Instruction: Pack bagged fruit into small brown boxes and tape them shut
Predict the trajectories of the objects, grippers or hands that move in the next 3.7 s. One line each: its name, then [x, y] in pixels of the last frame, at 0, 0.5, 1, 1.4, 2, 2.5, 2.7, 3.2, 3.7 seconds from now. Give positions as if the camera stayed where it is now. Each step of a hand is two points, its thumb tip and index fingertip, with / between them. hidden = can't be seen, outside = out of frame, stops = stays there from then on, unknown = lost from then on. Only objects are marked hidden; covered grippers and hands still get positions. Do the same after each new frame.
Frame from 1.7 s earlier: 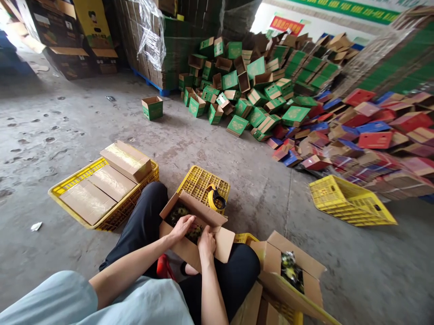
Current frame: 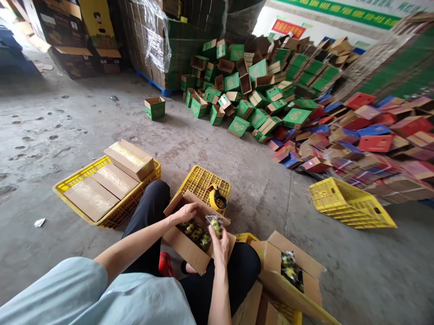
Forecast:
clear bag of green fruit: [216, 226] [219, 230] [221, 234] [213, 232] [205, 236] [203, 233] [203, 233] [202, 235] [207, 237]
left hand: [197, 215]/[202, 213] [194, 228]/[194, 227] [204, 226]/[208, 227] [188, 210]/[192, 211] [191, 217]/[192, 217] [184, 226]/[190, 226] [184, 223]/[189, 219] [184, 224]/[189, 215] [182, 227]/[189, 220]

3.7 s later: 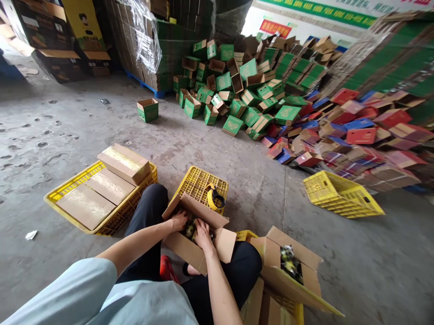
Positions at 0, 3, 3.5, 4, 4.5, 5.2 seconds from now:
left hand: [181, 229]/[188, 221] [188, 223]/[189, 216] unknown
right hand: [199, 233]/[194, 220] [188, 229]/[181, 226] [188, 229]/[181, 226] unknown

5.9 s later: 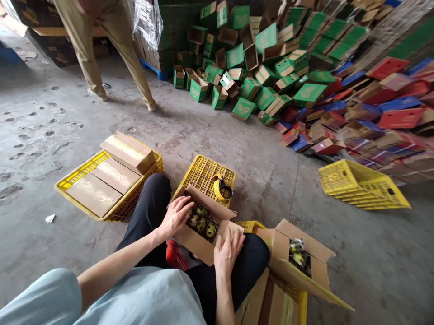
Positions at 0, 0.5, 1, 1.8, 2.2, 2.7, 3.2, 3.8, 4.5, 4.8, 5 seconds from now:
left hand: [187, 212]/[193, 203] [175, 200]/[164, 186] [178, 205]/[178, 202] [173, 206]/[175, 203] [171, 205]/[175, 202] [171, 204]/[174, 206] [177, 214]/[178, 206] stops

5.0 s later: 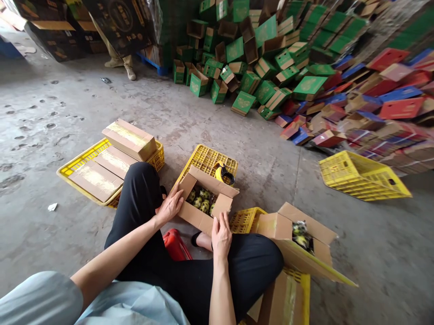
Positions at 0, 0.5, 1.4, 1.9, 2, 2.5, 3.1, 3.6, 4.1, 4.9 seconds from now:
left hand: [182, 198]/[184, 191] [178, 194]/[183, 190] [183, 186]/[182, 192] [184, 191]/[181, 187] [184, 191]/[181, 186] [184, 191]/[182, 180] stops
right hand: [216, 218]/[219, 211] [225, 229]/[221, 212] [221, 218]/[220, 219] [223, 216]/[224, 215] [223, 215]/[227, 213] [222, 214]/[232, 208] [231, 202]/[237, 196] [234, 200]/[234, 195] [229, 204]/[231, 200] [226, 206]/[225, 203]

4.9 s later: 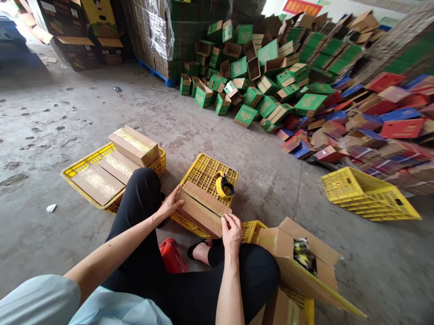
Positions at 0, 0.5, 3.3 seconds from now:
left hand: [183, 200]/[182, 186] [183, 201]/[183, 188] [187, 188]/[188, 186]
right hand: [224, 217]/[224, 214] [224, 216]/[222, 214] [195, 219]/[193, 219]

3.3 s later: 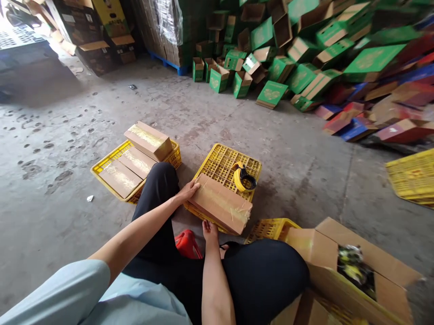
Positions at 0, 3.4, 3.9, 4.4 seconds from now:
small brown cardboard box: [220, 204] [208, 212] [197, 220] [202, 217]
left hand: [200, 183]/[202, 181] [185, 190]/[187, 186] [178, 194]/[182, 194] [182, 193]/[185, 188]
right hand: [212, 215]/[210, 215] [229, 228]/[233, 228] unknown

